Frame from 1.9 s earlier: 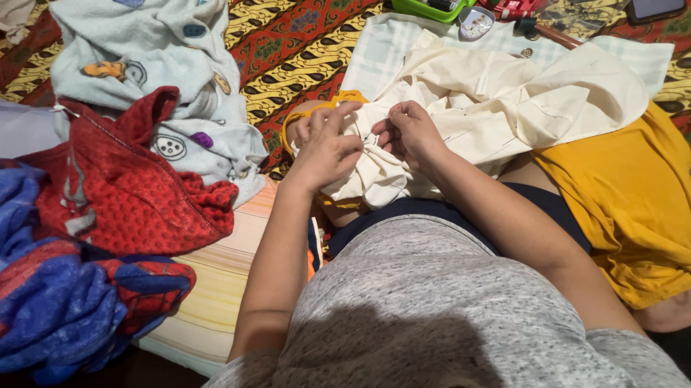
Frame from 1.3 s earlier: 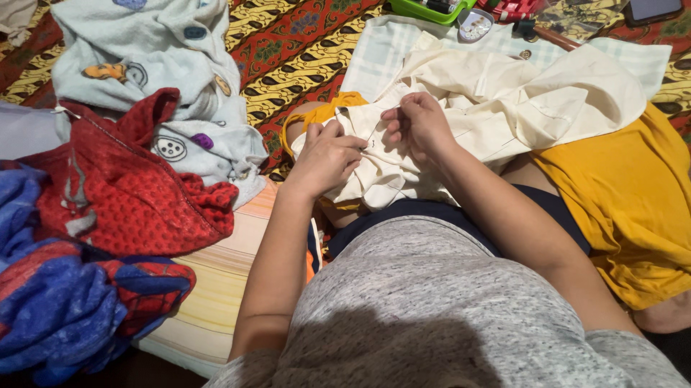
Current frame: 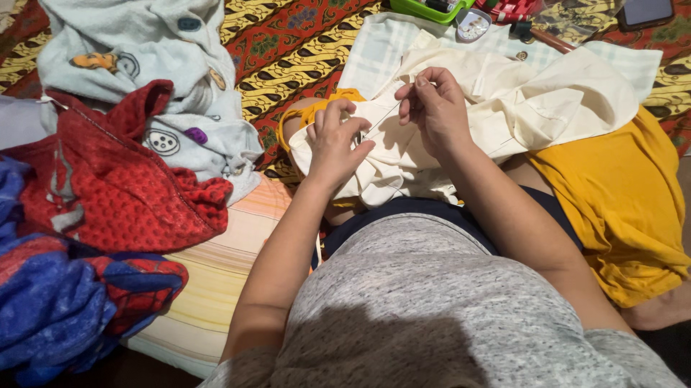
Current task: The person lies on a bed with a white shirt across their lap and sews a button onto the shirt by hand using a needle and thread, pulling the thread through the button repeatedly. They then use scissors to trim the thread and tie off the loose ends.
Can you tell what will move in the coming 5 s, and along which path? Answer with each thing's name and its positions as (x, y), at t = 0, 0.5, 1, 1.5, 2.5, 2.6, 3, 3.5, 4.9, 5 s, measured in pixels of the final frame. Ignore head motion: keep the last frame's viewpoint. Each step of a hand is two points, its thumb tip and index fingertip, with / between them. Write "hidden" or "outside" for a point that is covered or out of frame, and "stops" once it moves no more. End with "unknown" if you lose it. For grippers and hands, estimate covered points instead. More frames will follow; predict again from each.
white shirt: (477, 119) (476, 120) (473, 120) (473, 120) (444, 128) (442, 130) (448, 128) (448, 128) (458, 98) (458, 97)
sewing needle: (411, 83) (409, 83) (409, 84) (387, 106) (352, 125) (353, 127) (345, 128) (332, 116) (342, 119) (342, 118)
left hand: (372, 147)/(367, 133) (362, 133)/(357, 132) (349, 120)/(348, 125) (372, 123)/(373, 119) (346, 119)/(348, 121) (347, 123)/(349, 124) (335, 122)/(336, 123) (323, 116)/(325, 118) (336, 118)/(336, 117) (336, 118)/(336, 117)
right hand: (421, 76)/(419, 78) (412, 86)/(411, 88) (409, 90)/(409, 91) (397, 100)/(395, 103) (470, 102)/(471, 96) (465, 102)/(470, 97) (507, 70)/(507, 63) (502, 65)/(507, 56) (423, 123)/(409, 106) (422, 124)/(410, 113)

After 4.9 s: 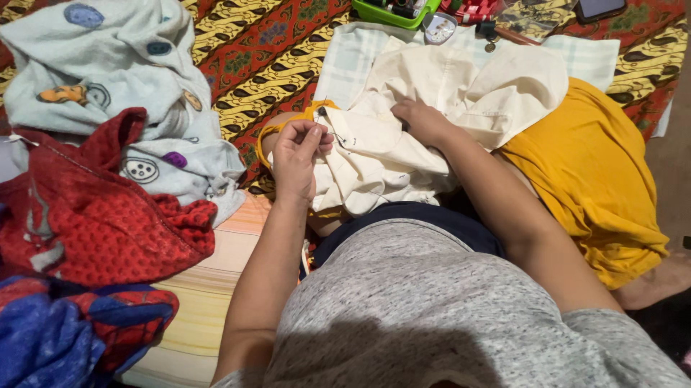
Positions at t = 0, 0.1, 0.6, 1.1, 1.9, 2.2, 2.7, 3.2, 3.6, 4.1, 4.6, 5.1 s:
white shirt: (432, 99) (431, 98) (432, 105) (435, 114) stops
small silver scissors: hidden hidden hidden (441, 83) (377, 140) (375, 129) (376, 152) (367, 136) (372, 131) (367, 133) (368, 140) (371, 140)
sewing needle: (322, 128) (322, 127) (320, 128) (315, 125) (298, 122) (294, 119) (294, 119) (294, 119) (292, 119) (293, 119) (294, 119) (285, 118)
left hand: (316, 127)/(316, 127) (316, 128)/(316, 127) (315, 129)/(314, 128) (308, 123)/(309, 125) (292, 121)/(295, 119) (290, 121)/(293, 119) (291, 120)/(293, 120) (290, 120)/(293, 119) (288, 120)/(291, 120) (289, 120)/(291, 120) (290, 120)/(293, 120) (281, 118)/(285, 120)
right hand: (403, 125)/(388, 109) (402, 126)/(389, 115) (409, 146)/(394, 129) (443, 86)/(437, 78) (386, 144)/(361, 123) (393, 132)/(375, 120) (397, 146)/(386, 129) (391, 148)/(387, 125) (394, 146)/(389, 120) (389, 150)/(384, 124) (386, 150)/(383, 130) (389, 147)/(389, 131)

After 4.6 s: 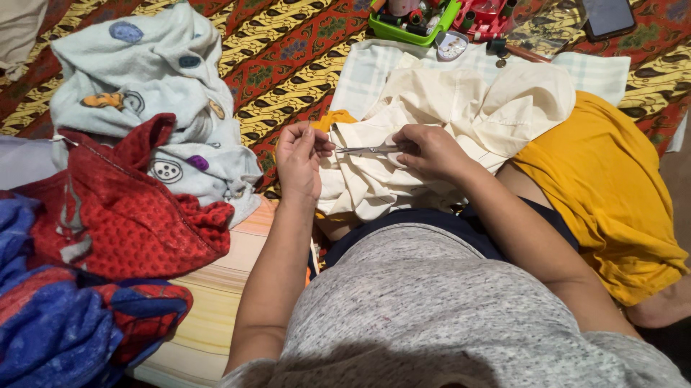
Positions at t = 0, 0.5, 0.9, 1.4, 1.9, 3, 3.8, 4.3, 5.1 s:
small silver scissors: (381, 150) (384, 150) (426, 104) (516, 41) (485, 70) (490, 68) stops
sewing needle: (311, 128) (303, 127) hidden hidden hidden (515, 48) (513, 51) (514, 43) hidden
left hand: (308, 129)/(310, 129) (299, 127)/(303, 129) (309, 131)/(311, 131) (369, 88)/(371, 89) (441, 78)/(440, 80) (501, 48)/(502, 47) (502, 66)/(495, 63) (487, 13)/(475, 34) outside
right hand: (399, 160)/(396, 140) (402, 158)/(402, 142) (441, 119)/(442, 103) (525, 58)/(529, 47) (500, 76)/(499, 68) (530, 25)/(529, 38) (515, 35)/(521, 52) (512, 29)/(519, 46) (485, 64)/(490, 66)

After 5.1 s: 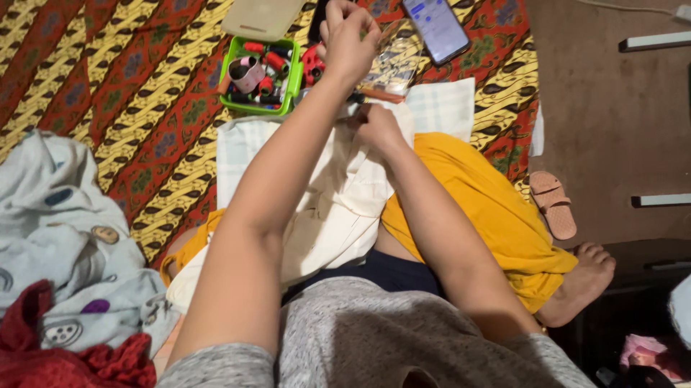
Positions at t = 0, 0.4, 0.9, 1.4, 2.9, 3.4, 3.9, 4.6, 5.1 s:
black thread spool: (356, 98) (356, 98) (356, 98) (356, 98) (340, 132) (316, 165) (317, 174) (314, 181) (309, 166)
left hand: (382, 29)/(376, 30) (354, 48)/(356, 19) (251, 94)/(248, 92) (263, 113)/(237, 104) (334, 142)/(331, 141) (307, 181)/(307, 166) (311, 188)/(311, 189) (311, 185)/(315, 187) (303, 183)/(305, 182)
right hand: (343, 120)/(351, 117) (348, 99)/(356, 107) (348, 100)/(352, 99) (347, 114)/(349, 114) (335, 115)/(340, 116) (314, 163)/(315, 161) (312, 173)/(317, 174) (306, 182)/(307, 183) (308, 170)/(310, 170)

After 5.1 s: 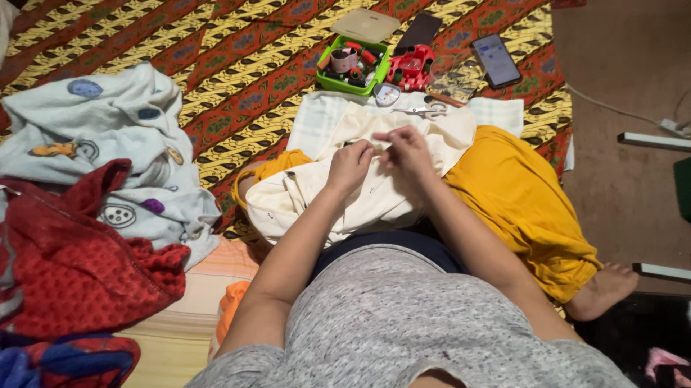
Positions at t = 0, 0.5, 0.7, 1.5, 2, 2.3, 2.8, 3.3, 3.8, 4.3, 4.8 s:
black thread spool: (381, 135) (387, 113) (390, 118) (403, 135) (370, 133) (352, 131) hidden hidden hidden (356, 141) hidden
left hand: (373, 146)/(373, 148) (336, 108)/(342, 115) (381, 152)/(382, 154) (400, 146)/(402, 149) (415, 139)/(415, 143) (383, 146)/(384, 149) (372, 145)/(373, 146) (368, 141)/(369, 143) (364, 144)/(364, 149) (345, 87)/(337, 72) (390, 107)/(393, 117)
right hand: (389, 128)/(388, 130) (384, 118)/(382, 125) (396, 106)/(394, 113) (489, 79)/(484, 82) (504, 45)/(498, 51) (541, 42)/(533, 47) (604, 14)/(594, 18) (648, 18)/(652, 26) (650, 17)/(645, 20) (463, 32)/(462, 35) (400, 90)/(403, 87)

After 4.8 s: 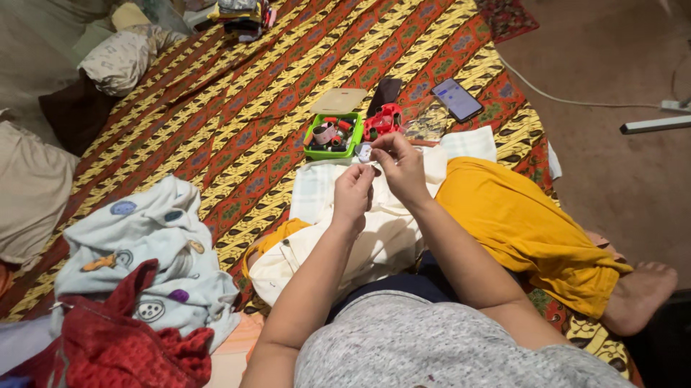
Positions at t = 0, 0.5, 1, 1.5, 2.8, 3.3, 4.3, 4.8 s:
left hand: (371, 166)/(378, 173) (370, 172)/(379, 179) (373, 184)/(381, 181) (364, 166)/(374, 173) (381, 164)/(381, 161) (383, 172)/(383, 174) (407, 162)/(410, 163) (409, 163)/(411, 164)
right hand: (375, 150)/(377, 147) (374, 153)/(377, 148) (367, 163)/(372, 159) (376, 159)/(379, 156) (389, 150)/(393, 146) (420, 158)/(420, 157) (419, 165)/(424, 163) (418, 167)/(424, 165)

